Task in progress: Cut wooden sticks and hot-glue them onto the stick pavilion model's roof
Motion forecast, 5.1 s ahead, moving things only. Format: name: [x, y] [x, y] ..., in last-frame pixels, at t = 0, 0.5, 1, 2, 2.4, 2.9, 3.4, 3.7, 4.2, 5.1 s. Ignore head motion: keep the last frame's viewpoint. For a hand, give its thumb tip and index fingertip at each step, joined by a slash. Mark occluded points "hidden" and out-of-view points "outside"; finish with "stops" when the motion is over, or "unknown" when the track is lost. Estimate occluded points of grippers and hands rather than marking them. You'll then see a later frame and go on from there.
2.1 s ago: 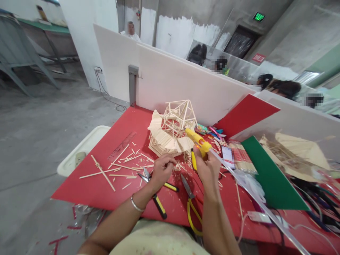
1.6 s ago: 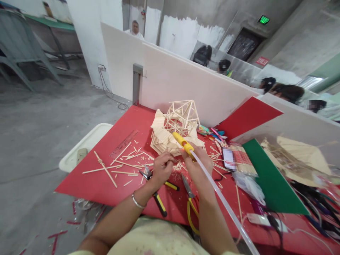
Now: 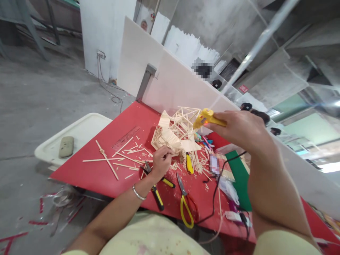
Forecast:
yellow hot glue gun: [207, 118] [215, 134] [206, 142] [209, 139] [214, 134] [186, 125] [185, 131] [182, 131] [196, 121] [178, 105]
right hand: [207, 125]/[215, 124] [214, 141]/[221, 146] [207, 149]/[211, 144] [207, 145]/[210, 151] [211, 142]/[215, 144] [190, 133]/[192, 127] [194, 138]/[189, 130] [191, 138]/[188, 131] [196, 128]/[203, 133] [179, 108]/[183, 104]

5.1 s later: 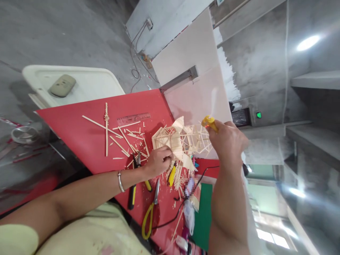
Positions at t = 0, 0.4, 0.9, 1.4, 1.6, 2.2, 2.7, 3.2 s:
yellow hot glue gun: [209, 123] [206, 125] [193, 122] [193, 122] [201, 113] [215, 140] [209, 189] [200, 190]
left hand: [168, 157]/[173, 162] [168, 157]/[173, 161] [167, 158]/[173, 161] [168, 158]/[172, 161] [167, 158]/[172, 161] [167, 156]/[173, 159] [170, 156]/[173, 154] [172, 159]/[172, 160]
right hand: [210, 127]/[214, 125] [206, 128]/[211, 131] [194, 123]/[198, 129] [196, 123]/[200, 131] [201, 117]/[205, 121] [216, 147]/[218, 149] [204, 192]/[199, 192] [198, 196]/[194, 191]

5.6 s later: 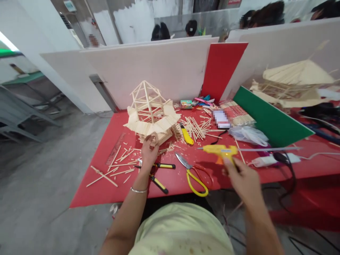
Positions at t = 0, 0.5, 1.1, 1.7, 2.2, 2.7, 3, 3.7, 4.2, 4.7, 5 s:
yellow hot glue gun: [222, 152] [206, 153] [208, 156] stops
thin wooden stick: hidden hidden hidden hidden [135, 150] [125, 153] [122, 154] [153, 130] [146, 123] [141, 105] [142, 99]
left hand: [157, 144]/[154, 136] [156, 143]/[155, 137] [149, 143]/[150, 138] [143, 142]/[140, 136] [137, 148]/[139, 148] [127, 153]/[129, 151] [124, 154]/[126, 153] [138, 122]/[138, 124] [151, 124]/[153, 131] [134, 96]/[137, 99] [138, 90]/[140, 95]
right hand: [223, 158]/[221, 162] [208, 155]/[211, 154] [178, 119]/[173, 114] [178, 130]/[174, 116] [174, 148]/[175, 151] [153, 151]/[153, 154] [151, 151]/[151, 152] [167, 135]/[167, 133] [145, 115]/[146, 120] [145, 108]/[147, 117] [146, 109]/[146, 117]

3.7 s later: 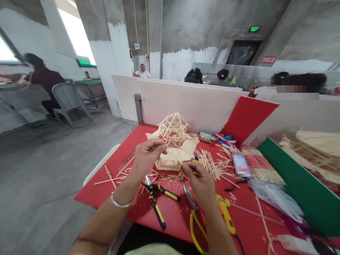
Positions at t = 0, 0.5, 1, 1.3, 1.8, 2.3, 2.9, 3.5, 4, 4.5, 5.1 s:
thin wooden stick: [175, 157] [171, 148] [170, 130] [173, 127] [184, 138] [177, 138] [176, 137] stops
left hand: [167, 146]/[165, 147] [176, 151]/[174, 157] [167, 122]/[168, 124] [173, 120]/[172, 122] [180, 137]/[184, 138] [174, 141]/[176, 137] [177, 135]/[178, 138] [179, 134]/[179, 136] [179, 134]/[179, 136] [179, 134]/[178, 136] [176, 135]/[176, 136]
right hand: [186, 165]/[185, 163] [174, 142]/[171, 145] [173, 135]/[171, 141] [174, 136]/[171, 142] [191, 151]/[186, 147] [176, 142]/[173, 149] [176, 140]/[172, 147] [176, 139]/[174, 147] stops

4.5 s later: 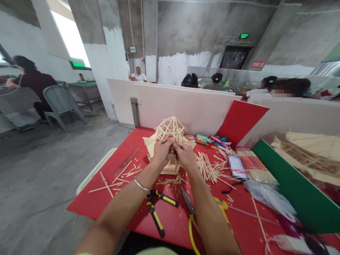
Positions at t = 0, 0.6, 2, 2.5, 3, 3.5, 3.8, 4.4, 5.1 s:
thin wooden stick: [174, 140] [174, 140] [163, 141] [162, 141] [162, 141] [163, 146] [158, 157] [149, 180] [137, 178]
left hand: [176, 139]/[176, 141] [173, 139]/[173, 141] [163, 139]/[164, 142] [160, 141]/[162, 144] [160, 141]/[161, 146] [162, 147]/[165, 142] [167, 172]/[169, 172] [148, 181]/[150, 185] [138, 178]/[137, 184]
right hand: [173, 143]/[172, 151] [173, 142]/[172, 149] [165, 142]/[162, 144] [163, 142]/[160, 144] [162, 141]/[160, 145] [165, 149]/[163, 154] [171, 175]/[174, 182] [157, 217]/[165, 188] [164, 229]/[153, 217]

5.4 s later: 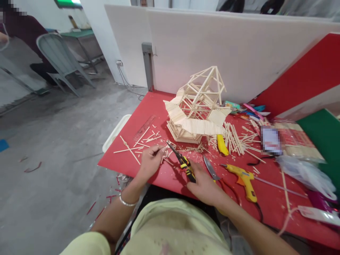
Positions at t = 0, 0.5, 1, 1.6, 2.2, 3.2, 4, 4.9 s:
black and yellow cutting pliers: [184, 164] [186, 165] [190, 163] [190, 167] stops
thin wooden stick: [164, 147] [172, 152] [168, 150] [193, 155] [217, 101] [214, 93] [213, 87] [212, 90]
left hand: [165, 149]/[166, 153] [171, 155]/[173, 159] [169, 152]/[170, 151] [189, 161]/[195, 160] [198, 62]/[195, 60] [221, 82]/[211, 87] [220, 74]/[203, 72] [223, 72]/[204, 71]
right hand: [190, 182]/[183, 161] [192, 181]/[186, 164] [197, 177]/[196, 160] [196, 161]/[190, 156] [226, 105]/[219, 105] [216, 97]/[206, 108] [215, 93]/[204, 101] [208, 107]/[204, 103]

